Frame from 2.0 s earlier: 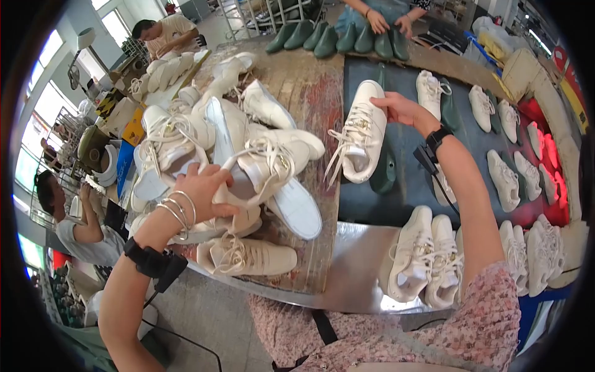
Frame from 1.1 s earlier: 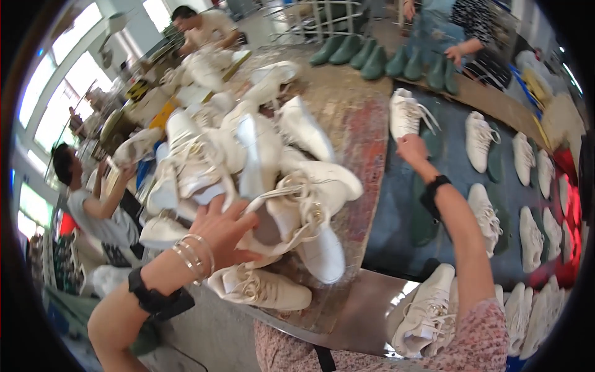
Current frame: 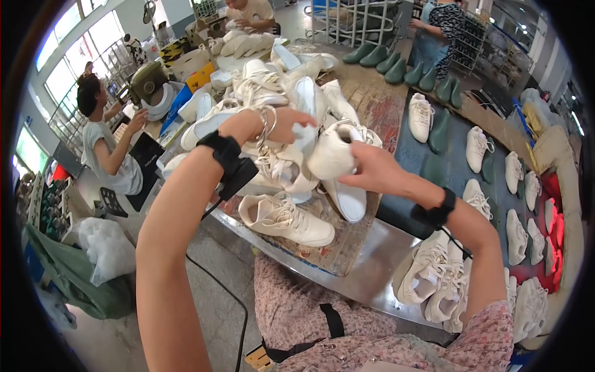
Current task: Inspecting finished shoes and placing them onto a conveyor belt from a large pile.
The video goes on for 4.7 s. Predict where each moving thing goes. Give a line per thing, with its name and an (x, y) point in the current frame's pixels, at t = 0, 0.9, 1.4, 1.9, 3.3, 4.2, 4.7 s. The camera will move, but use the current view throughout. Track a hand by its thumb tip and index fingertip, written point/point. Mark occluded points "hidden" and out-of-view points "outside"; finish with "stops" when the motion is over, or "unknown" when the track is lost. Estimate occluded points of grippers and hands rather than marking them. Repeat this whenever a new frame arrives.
cream lace-up sneaker: (337, 149) (422, 173) (438, 184) stops
left hand: (292, 145)/(316, 127) (288, 136)/(291, 130) (297, 128)/(292, 129) (300, 123)/(294, 129) (291, 110)/(289, 119) (299, 120)/(294, 127) (297, 118)/(294, 125)
right hand: (344, 179)/(349, 161) (411, 203)/(404, 183) (338, 174)/(337, 155) (337, 172)/(334, 153) stops

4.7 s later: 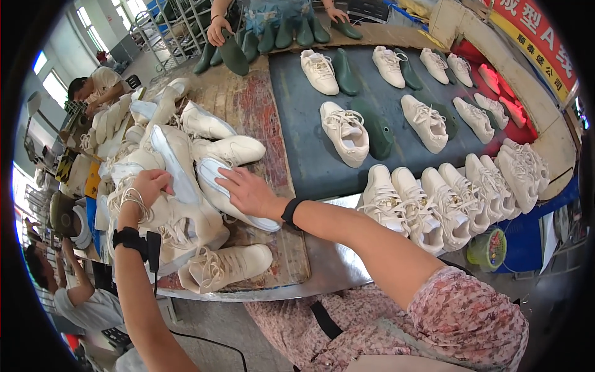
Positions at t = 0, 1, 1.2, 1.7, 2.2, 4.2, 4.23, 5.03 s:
cream lace-up sneaker: (206, 121) (206, 121) (206, 121) (206, 121) (206, 121) (203, 116) (212, 107) (275, 73)
left hand: (168, 177)/(172, 183) (179, 170)/(184, 177) (180, 172)/(188, 177) (176, 176)/(186, 183) (178, 176)/(186, 186) (174, 197)/(174, 199) (175, 196)/(176, 199) (176, 183)/(177, 193)
right hand: (233, 196)/(220, 181) (246, 182)/(228, 171) (244, 183)/(226, 172) (243, 185)/(227, 175) (244, 188)/(228, 177) (217, 120)/(222, 120) (224, 110)/(228, 112) (252, 133)/(249, 126)

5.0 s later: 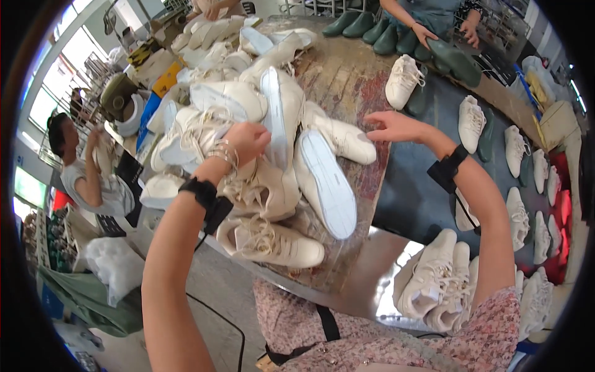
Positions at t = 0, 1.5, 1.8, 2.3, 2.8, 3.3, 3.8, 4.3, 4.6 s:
cream lace-up sneaker: (403, 81) (403, 81) (403, 81) (403, 81) (403, 81) (403, 81) (427, 88) (441, 101) (441, 101)
cream lace-up sneaker: (228, 100) (214, 100) (220, 100) (362, 43) (416, 164) (433, 166) stops
left hand: (269, 137)/(263, 145) (288, 139)/(283, 146) (285, 135)/(279, 143) (271, 130)/(267, 137) (270, 136)/(264, 142) (262, 141)/(261, 148) (256, 152)/(256, 159) (269, 136)/(266, 143) (278, 130)/(275, 135)
right hand: (371, 133)/(369, 122) (235, 87)/(243, 75) (250, 101)/(264, 82) (361, 81)/(375, 53) (394, 191)/(405, 175) (426, 131)/(427, 122) (415, 105)/(418, 92) (370, 190)/(372, 166) (342, 236)/(340, 195)

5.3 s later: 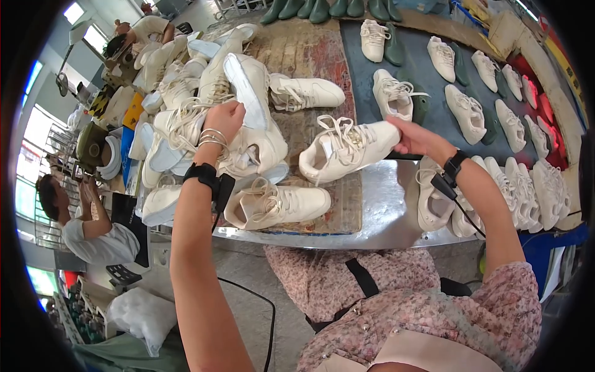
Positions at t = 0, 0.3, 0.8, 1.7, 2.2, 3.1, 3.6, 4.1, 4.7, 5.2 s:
cream lace-up sneaker: (350, 149) (334, 165) stops
cream lace-up sneaker: (306, 93) (306, 93) (315, 96) (323, 128) stops
cream lace-up sneaker: (248, 90) (248, 90) (248, 90) (235, 94) (292, 43) (311, 100) (310, 95) (305, 94) stops
right hand: (387, 119)/(380, 138) (368, 135)/(385, 133) (339, 98)/(335, 105) (238, 91)/(245, 90) (295, 61)/(290, 23) (323, 107)/(305, 87) (323, 107)/(308, 84) stops

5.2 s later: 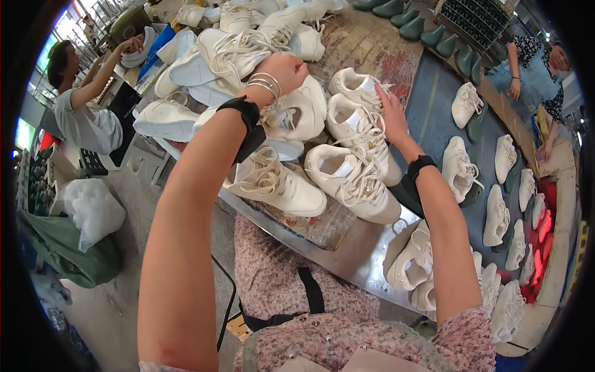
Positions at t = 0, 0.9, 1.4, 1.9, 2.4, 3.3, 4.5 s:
cream lace-up sneaker: (363, 92) (363, 95) (368, 97) (367, 98) (370, 97) (400, 75) (442, 73)
left hand: (303, 67)/(296, 71) (308, 72)/(301, 76) (305, 73)/(298, 79) (304, 72)/(297, 77) (301, 71)/(293, 77) (296, 80)/(289, 86) (317, 94)/(314, 92)
right hand: (376, 119)/(376, 88) (379, 122)/(379, 91) (382, 121)/(378, 93) (377, 119)/(376, 92) (371, 118)/(375, 90) (400, 83)/(413, 66) (303, 29)/(290, 15)

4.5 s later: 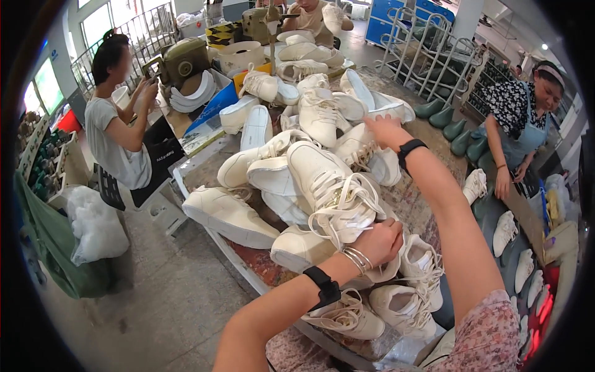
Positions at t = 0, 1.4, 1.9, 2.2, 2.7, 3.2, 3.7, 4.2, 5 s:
cream lace-up sneaker: (358, 144) (445, 249) (452, 255) (463, 260) stops
cream lace-up sneaker: (389, 109) (389, 109) (389, 109) (389, 109) (389, 109) (384, 119) (450, 195) (463, 298) (409, 345)
cream lace-up sneaker: (333, 191) (332, 196) (332, 194) (338, 196) (337, 197) (337, 200) (335, 199) (332, 203) (330, 204)
left hand: (398, 236)/(395, 233) (360, 240)/(366, 232) (367, 239)/(375, 232) (373, 236)/(381, 230) (368, 241)/(375, 235) (370, 261)/(379, 253) (364, 247)/(373, 243) (356, 247)/(374, 234) (362, 248)/(376, 233)
right hand: (378, 143)/(367, 122) (465, 223)/(469, 217) (455, 263)/(451, 249) (449, 265)/(446, 252) (431, 256)/(423, 244) (395, 121)/(389, 107) (466, 198)/(462, 207) (472, 322)/(463, 310) (379, 356)/(349, 364)

